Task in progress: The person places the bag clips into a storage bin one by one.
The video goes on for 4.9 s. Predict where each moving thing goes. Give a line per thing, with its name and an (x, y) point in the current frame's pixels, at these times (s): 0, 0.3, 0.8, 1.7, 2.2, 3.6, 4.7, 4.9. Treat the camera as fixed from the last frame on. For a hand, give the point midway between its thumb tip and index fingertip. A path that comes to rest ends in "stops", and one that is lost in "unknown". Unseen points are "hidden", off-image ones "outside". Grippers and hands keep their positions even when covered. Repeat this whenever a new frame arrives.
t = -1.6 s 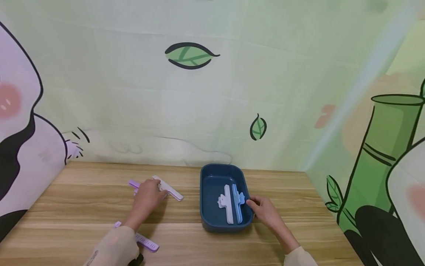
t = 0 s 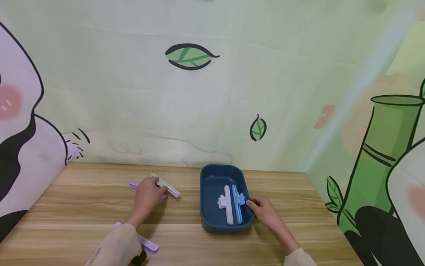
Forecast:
white bag clip: (166, 185) (166, 181) (165, 175) (154, 168) (158, 171) (181, 177) (209, 188) (212, 189)
left hand: (164, 179) (164, 175) (163, 170) (153, 163) (157, 166) (178, 170) (206, 179) (209, 181)

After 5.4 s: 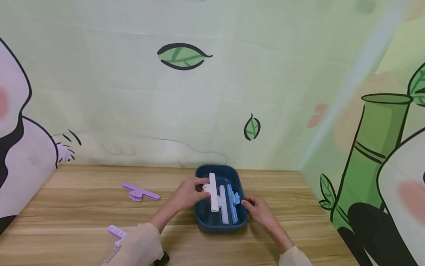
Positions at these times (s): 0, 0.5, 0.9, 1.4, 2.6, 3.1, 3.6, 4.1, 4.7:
white bag clip: (212, 191) (220, 193) (223, 194) (223, 198) (222, 202) stops
left hand: (208, 183) (215, 184) (219, 186) (219, 188) (194, 178) (165, 176) (143, 176) (132, 176) (133, 181)

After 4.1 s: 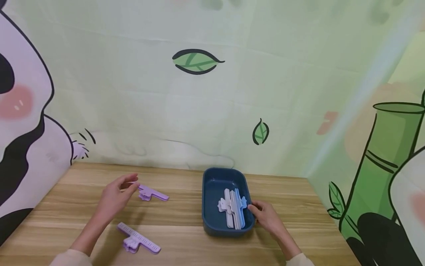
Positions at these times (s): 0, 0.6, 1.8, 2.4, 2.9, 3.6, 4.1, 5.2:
plain purple bag clip: (150, 192) (150, 192) (150, 191) (150, 191) (147, 190) (143, 182) (139, 168) (157, 176)
left hand: (142, 175) (143, 180) (150, 191) (150, 191) (148, 190) (143, 179) (139, 167) (156, 172)

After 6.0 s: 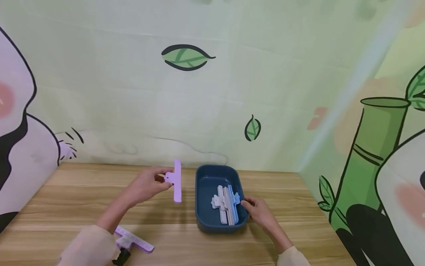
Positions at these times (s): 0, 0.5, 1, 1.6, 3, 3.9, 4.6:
plain purple bag clip: (176, 180) (193, 183) (207, 188) (210, 190) (208, 196) (202, 203) (202, 203)
left hand: (174, 174) (190, 178) (203, 182) (206, 183) (207, 187) (188, 179) (155, 177)

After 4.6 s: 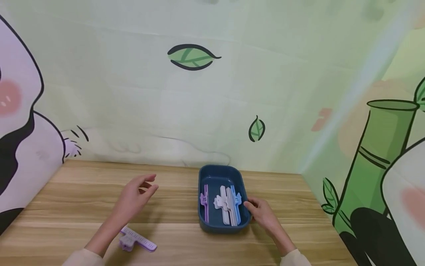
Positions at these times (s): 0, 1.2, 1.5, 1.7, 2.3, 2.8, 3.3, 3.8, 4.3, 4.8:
lavender patterned bag clip: (134, 237) (134, 237) (134, 237) (134, 237) (134, 237) (134, 237) (147, 243) (151, 241) (145, 240) (140, 239)
left hand: (159, 176) (119, 187) (119, 191) (121, 197) (125, 215) (131, 229) (135, 232) (135, 232) (131, 231) (127, 229)

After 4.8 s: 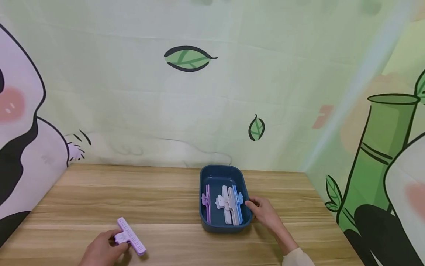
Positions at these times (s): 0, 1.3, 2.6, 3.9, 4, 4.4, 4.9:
lavender patterned bag clip: (129, 236) (115, 207) (129, 200) (168, 195) (171, 195) (184, 196) (196, 195)
left hand: (130, 230) (116, 200) (130, 195) (167, 189) (170, 189) (180, 189) (192, 187)

